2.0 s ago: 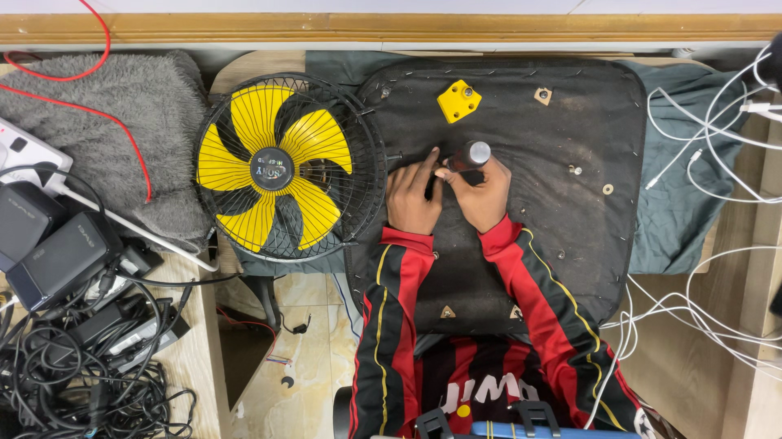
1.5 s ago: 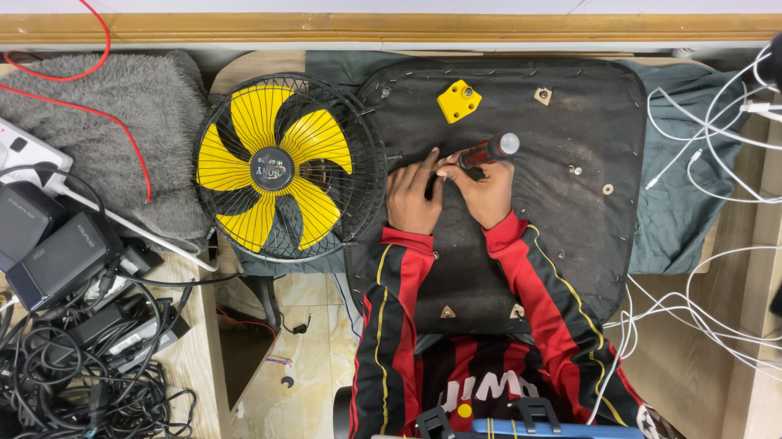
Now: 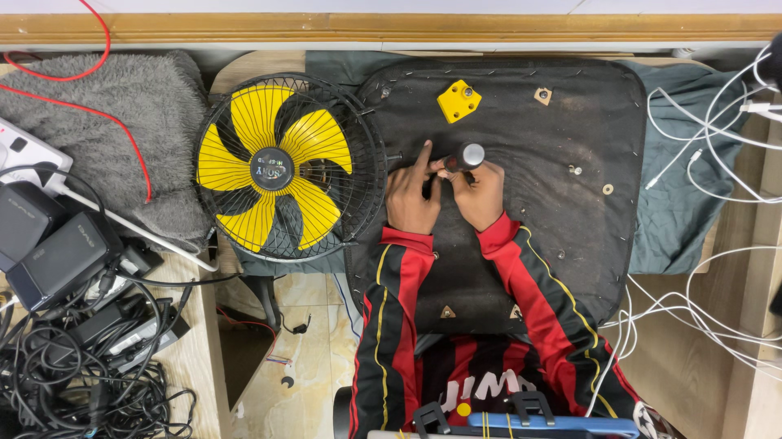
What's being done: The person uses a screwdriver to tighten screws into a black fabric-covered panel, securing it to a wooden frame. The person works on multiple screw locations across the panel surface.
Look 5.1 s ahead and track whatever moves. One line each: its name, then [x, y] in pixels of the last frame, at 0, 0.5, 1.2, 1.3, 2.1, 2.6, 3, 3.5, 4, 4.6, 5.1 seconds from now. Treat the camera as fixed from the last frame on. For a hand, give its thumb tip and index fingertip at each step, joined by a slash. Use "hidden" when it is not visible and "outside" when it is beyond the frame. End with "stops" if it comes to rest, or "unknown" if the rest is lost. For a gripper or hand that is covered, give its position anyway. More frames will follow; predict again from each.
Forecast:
red and black screwdriver: [457, 161] [522, 187] [605, 195] [600, 194] [587, 191] [624, 201] [681, 184] [641, 182] [676, 162] [678, 170] [662, 182]
left hand: [436, 178]/[428, 144] [449, 182]/[434, 144] [487, 234]/[462, 185] [487, 234]/[464, 185] [436, 224]/[437, 184] [481, 220]/[450, 176] [481, 218]/[451, 175] [481, 218]/[450, 175] [484, 219]/[465, 179] [567, 217]/[573, 175] [567, 221]/[572, 179]
right hand: [445, 166]/[442, 161] [478, 173]/[482, 173] [549, 195]/[558, 195] [545, 198]/[555, 197] [538, 204]/[547, 200] [570, 202]/[581, 201] [626, 171]/[647, 168] [599, 172]/[600, 172] [613, 166]/[615, 166] [615, 165]/[621, 166] [604, 173]/[607, 174]

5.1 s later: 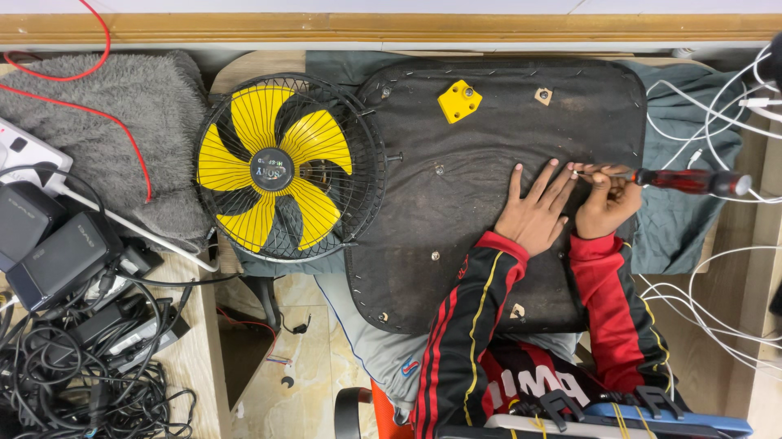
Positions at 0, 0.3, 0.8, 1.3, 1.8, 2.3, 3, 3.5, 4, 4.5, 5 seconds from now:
red and black screwdriver: [660, 178] [638, 176] [638, 173] [643, 164] [638, 177] [631, 183] [648, 158] [665, 178] [667, 190] [671, 184] [675, 179]
right hand: [602, 169]/[605, 171] [594, 167]/[591, 170] [591, 166]/[588, 170] [582, 162]/[592, 166] [587, 165]/[586, 169] [591, 170]/[583, 168] [584, 162]/[597, 167] [598, 166]/[609, 168] [605, 167]/[614, 169] stops

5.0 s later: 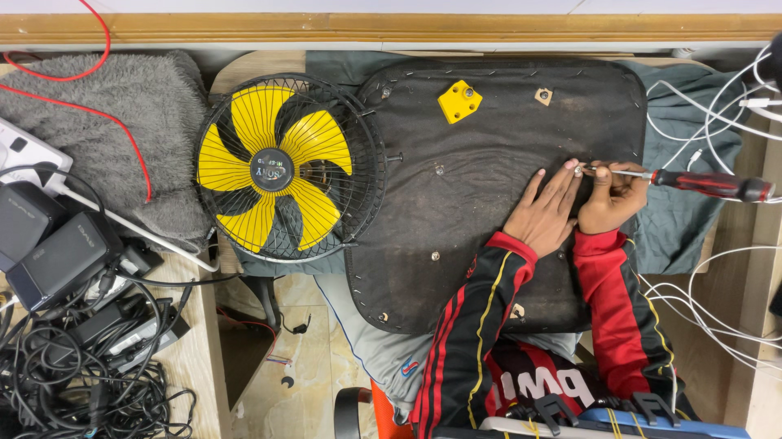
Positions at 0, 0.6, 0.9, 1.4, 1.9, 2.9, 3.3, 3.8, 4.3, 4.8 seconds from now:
red and black screwdriver: [676, 179] [663, 192] [621, 167] [506, 179] stops
left hand: [576, 221]/[576, 170] [567, 211]/[574, 176] [537, 210]/[544, 176] [499, 221]/[491, 171] [503, 213]/[491, 165] [501, 211]/[480, 163] stops
right hand: [602, 165]/[616, 167] [597, 173]/[603, 174] [567, 187]/[574, 182] [525, 210]/[529, 197] [569, 169]/[577, 169] [571, 171]/[591, 155] [573, 176]/[623, 140] [568, 176]/[612, 143] [569, 171]/[601, 146] [572, 174]/[597, 150]

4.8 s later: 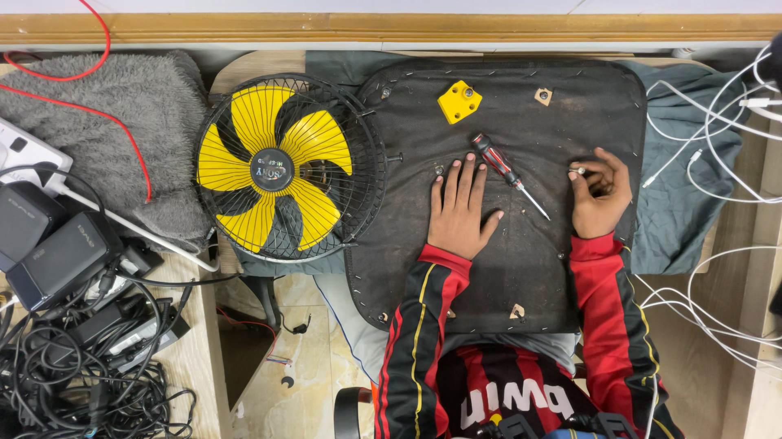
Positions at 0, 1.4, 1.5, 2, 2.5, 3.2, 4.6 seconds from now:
red and black screwdriver: [511, 177] [511, 177] [511, 177] [511, 177] [511, 177] [511, 177] [643, 170]
silver bolt: [578, 171] [568, 220] [568, 220] [570, 211] [571, 211] [528, 208] hidden
right hand: [573, 174]/[598, 150] [560, 216]/[568, 217] [560, 217]/[567, 217] [566, 213]/[580, 202] [566, 212]/[577, 204] [555, 215]/[558, 198] [598, 172]/[600, 172]

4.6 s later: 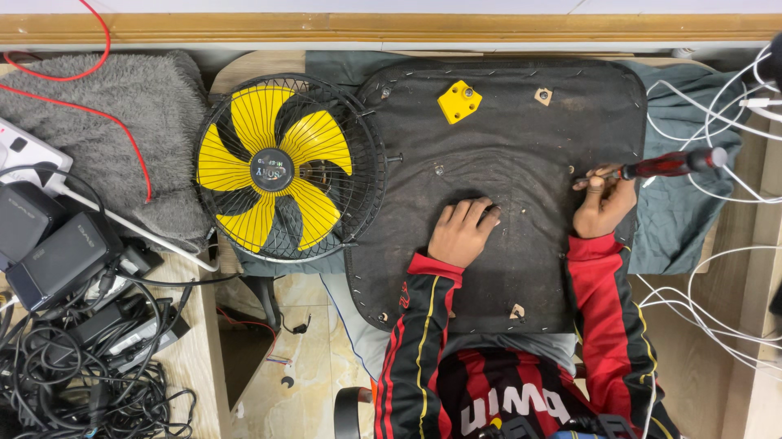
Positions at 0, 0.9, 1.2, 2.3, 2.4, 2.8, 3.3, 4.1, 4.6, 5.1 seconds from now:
red and black screwdriver: [643, 169] [625, 155] [605, 167] [669, 166] [669, 165] [644, 168] [609, 168] [621, 201] [506, 175] [471, 191]
silver bolt: hidden hidden hidden [491, 206] [491, 206] [491, 206] [491, 206] hidden hidden [483, 225]
left hand: [496, 222]/[495, 208] [496, 220]/[494, 207] [496, 220]/[495, 207] [565, 222]/[568, 175] [565, 221]/[564, 176] [563, 219]/[561, 177] [561, 218]/[561, 177] [483, 231]/[493, 211] [484, 231]/[487, 211] [482, 229]/[477, 219]
right hand: [598, 171]/[600, 172] [587, 162]/[592, 161] [574, 167]/[580, 169] [611, 163]/[615, 162] [611, 162]/[615, 162] [591, 165]/[595, 166] [576, 168]/[579, 169] [585, 178]/[585, 180] [500, 216]/[506, 207] [478, 233]/[485, 221]

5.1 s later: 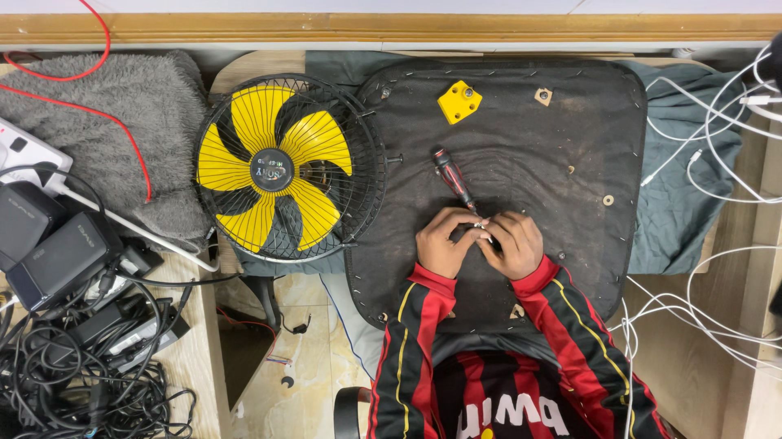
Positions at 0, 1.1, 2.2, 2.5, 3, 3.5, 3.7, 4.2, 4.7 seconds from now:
silver bolt: [483, 224] [577, 168] hidden hidden [573, 170] hidden hidden hidden [575, 170]
left hand: [481, 228]/[476, 218] [483, 220]/[476, 182] stops
right hand: [477, 232]/[484, 220] [581, 168]/[590, 166] [578, 171]/[574, 174] [575, 172]/[575, 169] [561, 174]/[576, 164] [561, 166]/[576, 165] [558, 168]/[582, 167] stops

